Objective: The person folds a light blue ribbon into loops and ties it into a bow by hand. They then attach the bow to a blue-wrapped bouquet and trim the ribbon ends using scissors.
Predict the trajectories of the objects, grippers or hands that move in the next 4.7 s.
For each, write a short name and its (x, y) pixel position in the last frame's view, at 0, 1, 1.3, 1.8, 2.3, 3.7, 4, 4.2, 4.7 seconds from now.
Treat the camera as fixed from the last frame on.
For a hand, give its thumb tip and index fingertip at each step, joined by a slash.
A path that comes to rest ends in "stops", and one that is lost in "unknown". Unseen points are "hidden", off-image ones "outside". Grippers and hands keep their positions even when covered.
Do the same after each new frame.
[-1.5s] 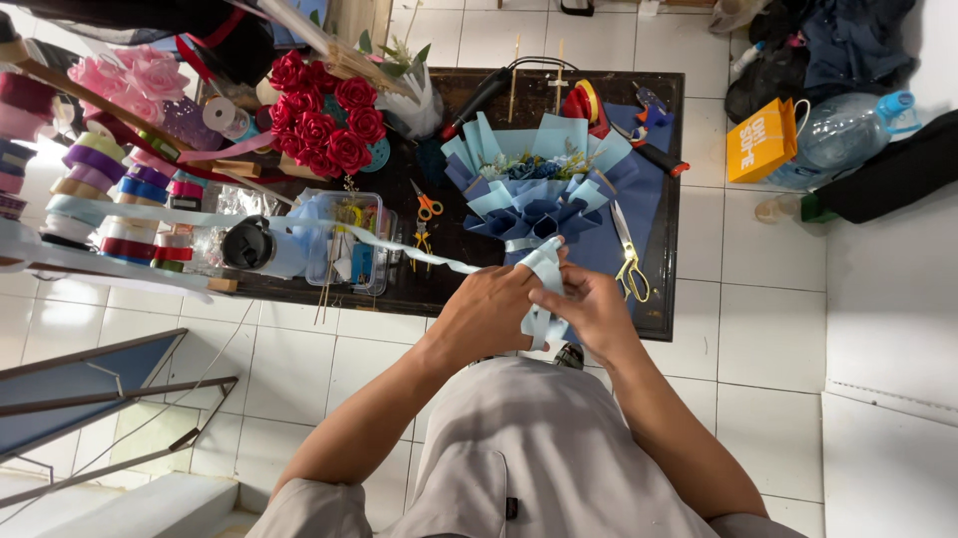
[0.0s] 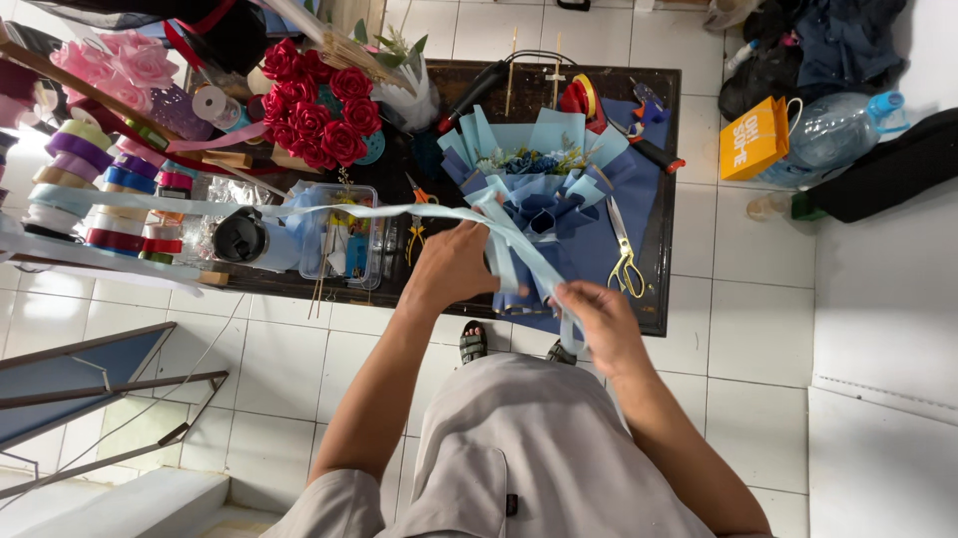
light blue ribbon: (506, 239) (551, 310) (534, 269) (476, 160) (512, 225) (394, 417) (384, 207) (429, 40) outside
large gold-handled scissors: (623, 254) (623, 254) (623, 254) (623, 254) (623, 254) (623, 254) (623, 254) (623, 254) (648, 280)
left hand: (517, 286)/(498, 234) (549, 435)/(580, 325) (515, 344)/(528, 296) (487, 197)/(477, 89) (546, 320)/(558, 152) outside/(444, 387) (364, 366)/(464, 194) (440, 163)/(522, 11) outside
right hand: (558, 287)/(551, 300) (621, 154)/(614, 163) (637, 116)/(628, 129) (558, 282)/(555, 299) (551, 285)/(547, 280) (515, 245)/(521, 243) (618, 275)/(631, 276) (617, 281)/(629, 278) (634, 298)/(628, 304)

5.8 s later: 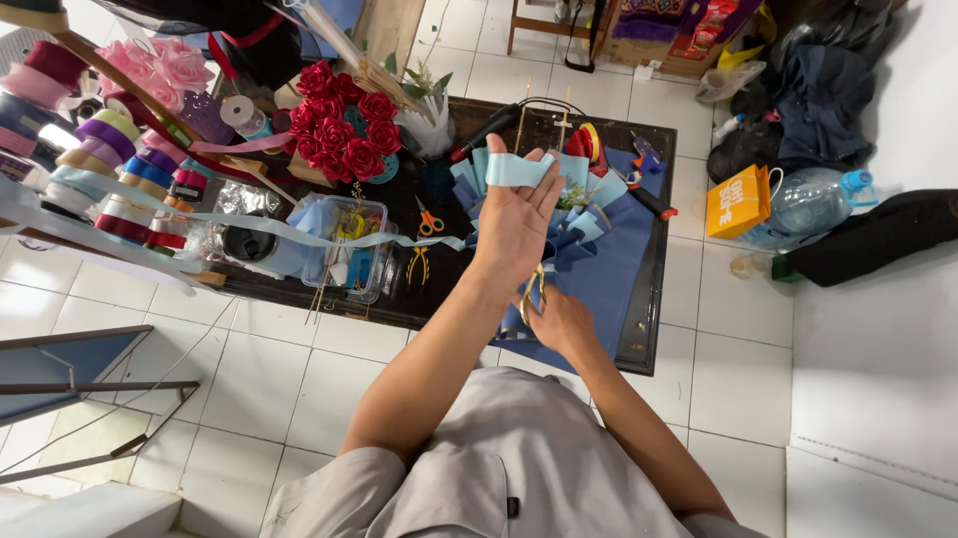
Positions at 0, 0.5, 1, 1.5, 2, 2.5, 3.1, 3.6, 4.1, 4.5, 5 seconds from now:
light blue ribbon: (518, 170) (427, 252) (429, 274) (430, 281) (435, 279) (454, 273) (482, 224) (541, 193) (535, 209) (527, 212) (437, 253)
large gold-handled scissors: (536, 281) (547, 236) (552, 231) (558, 242) (561, 237) (581, 231) (575, 232) (582, 242) (571, 239) (641, 229) (608, 290)
left hand: (493, 149)/(537, 152) (377, 241)/(453, 225) (389, 268)/(445, 255) (392, 271)/(447, 262) (399, 267)/(452, 261) (418, 259)/(473, 257) (446, 212)/(498, 203) (550, 190)/(548, 227) (540, 213)/(548, 222) (551, 210)/(529, 194) (447, 227)/(490, 232)
right hand: (517, 298)/(542, 314) (539, 265)/(565, 283) (562, 271)/(594, 273) (568, 272)/(596, 279) (565, 273)/(598, 280) (577, 267)/(608, 276) (581, 262)/(609, 281) (567, 289)/(597, 301) (563, 278)/(588, 289) (615, 257)/(640, 278) (609, 326)/(621, 328)

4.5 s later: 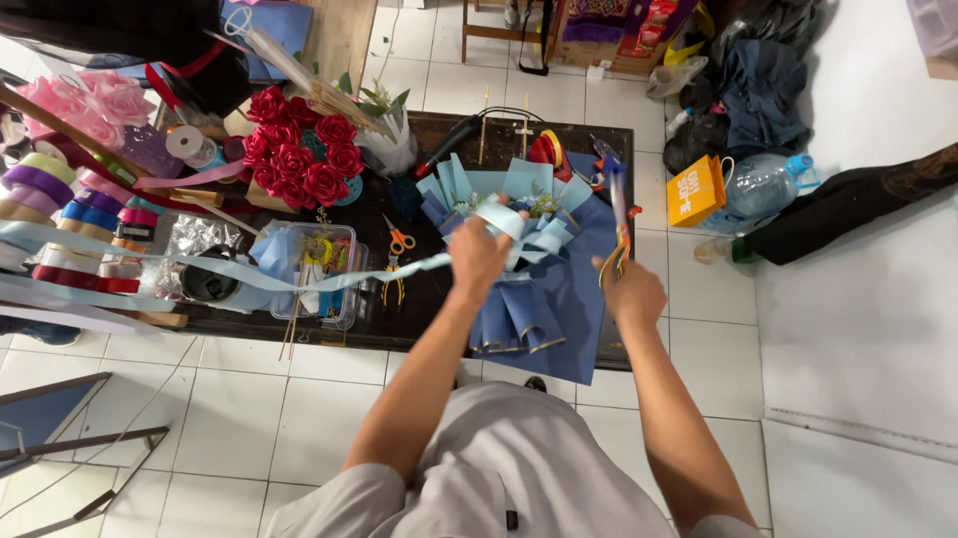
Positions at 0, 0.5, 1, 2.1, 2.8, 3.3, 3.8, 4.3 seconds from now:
light blue ribbon: (503, 224) (418, 276) (464, 336) (492, 333) (510, 340) (520, 337) (524, 333) (530, 321)
large gold-handled scissors: (620, 239) (589, 295) (580, 320) stops
left hand: (526, 221)/(503, 206) (426, 249)/(469, 249) (489, 360)/(505, 356) (523, 383)/(507, 329) (526, 385)/(506, 346) (536, 401)/(531, 340) (532, 386)/(536, 323) (545, 381)/(540, 308)
right hand: (591, 261)/(616, 279) (589, 327)/(600, 328) (497, 338)/(477, 284) (502, 302)/(485, 293) (505, 308)/(493, 306) (517, 312)/(511, 307) (517, 298)/(522, 304) (518, 271)/(512, 258)

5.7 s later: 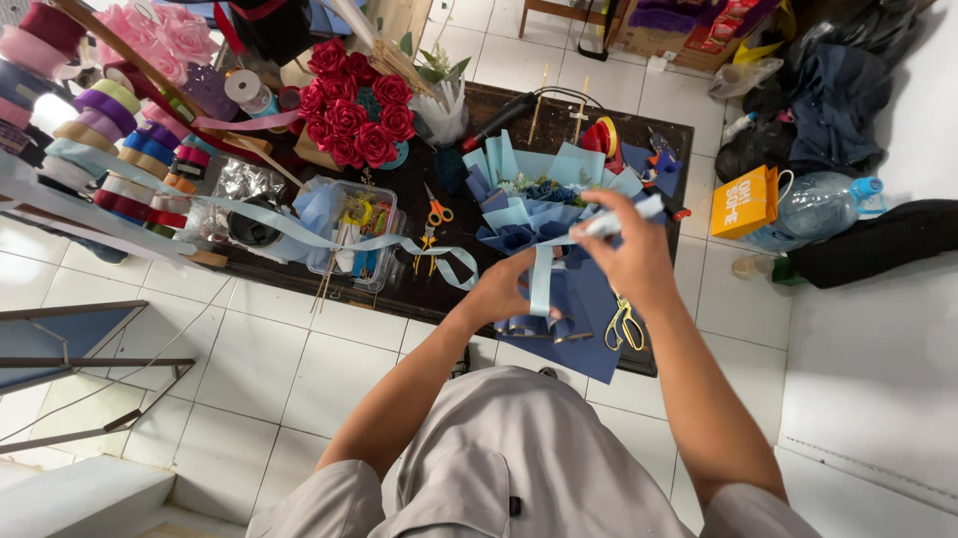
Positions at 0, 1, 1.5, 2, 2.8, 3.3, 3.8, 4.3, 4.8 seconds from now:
light blue ribbon: (545, 269) (544, 246) (542, 233) (546, 233) (551, 237) (571, 250) stops
left hand: (566, 320)/(559, 250) (565, 279)/(548, 219) (566, 271)/(548, 191) (575, 258)/(559, 181) (581, 267)/(564, 180) (585, 273)/(578, 196) (577, 273)/(568, 200) (588, 284)/(578, 205) (583, 284)/(581, 214)
right hand: (571, 235)/(580, 201) (597, 305)/(586, 290) (595, 300)/(583, 279) (570, 312)/(562, 281) (560, 306)/(563, 303) (588, 247)/(593, 237) (565, 251)/(572, 250) (581, 260)/(582, 254) (576, 254)/(579, 257)

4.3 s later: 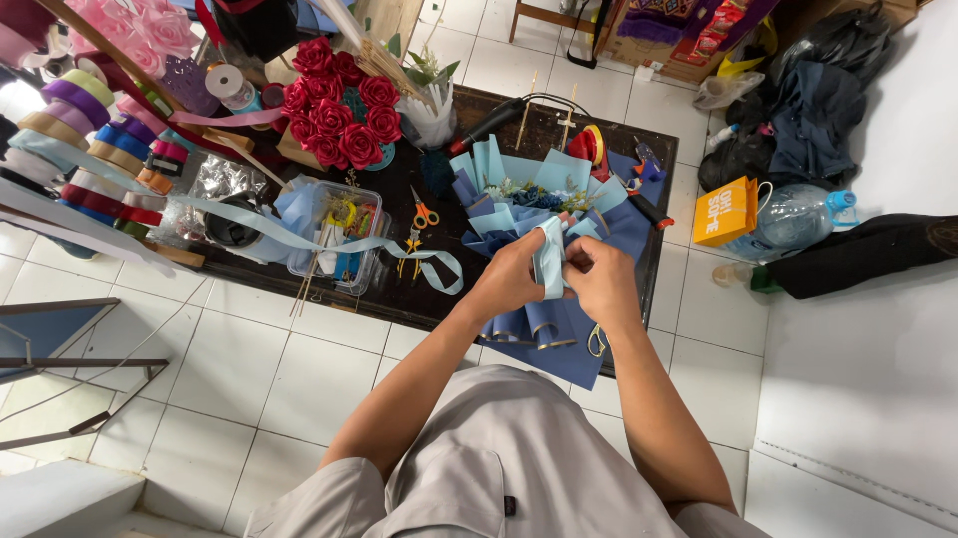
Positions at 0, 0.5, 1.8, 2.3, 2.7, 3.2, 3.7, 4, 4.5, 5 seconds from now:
left hand: (571, 292)/(562, 213) (565, 292)/(565, 222) (534, 277)/(530, 271) (548, 280)/(547, 272) (545, 287)/(544, 279) (549, 287)/(554, 245) (555, 287)/(558, 222) (558, 282)/(561, 219) (557, 286)/(561, 222) (561, 287)/(566, 225)
right hand: (564, 267)/(565, 261) (559, 261)/(562, 264) (538, 277)/(531, 264) (541, 278)/(537, 274) (546, 278)/(542, 278) (535, 290)/(542, 287) (553, 291)/(572, 277) (576, 266)/(576, 263) (566, 249)/(571, 257) (554, 256)/(556, 256)

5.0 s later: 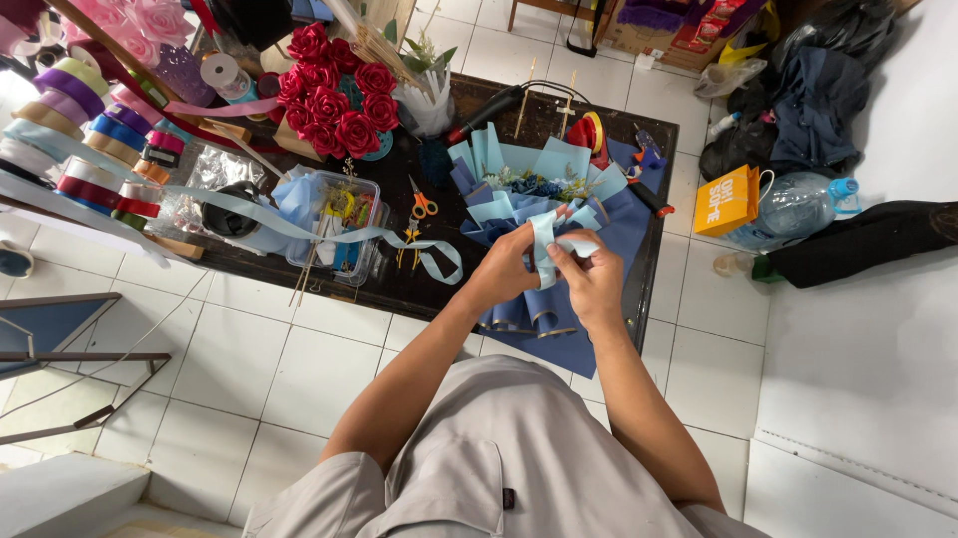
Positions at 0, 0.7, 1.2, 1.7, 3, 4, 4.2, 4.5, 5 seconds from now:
left hand: (560, 273)/(566, 211) (551, 278)/(561, 218) (545, 275)/(556, 215) (545, 278)/(563, 212) (552, 273)/(561, 235) (552, 273)/(555, 212) (550, 275)/(553, 225) (545, 268)/(550, 214) (545, 270)/(546, 227)
right hand: (553, 243)/(556, 243) (559, 243)/(568, 249) (551, 250)/(557, 248) (560, 245)/(566, 245) (567, 239)/(577, 237) (554, 252)/(558, 242) stops

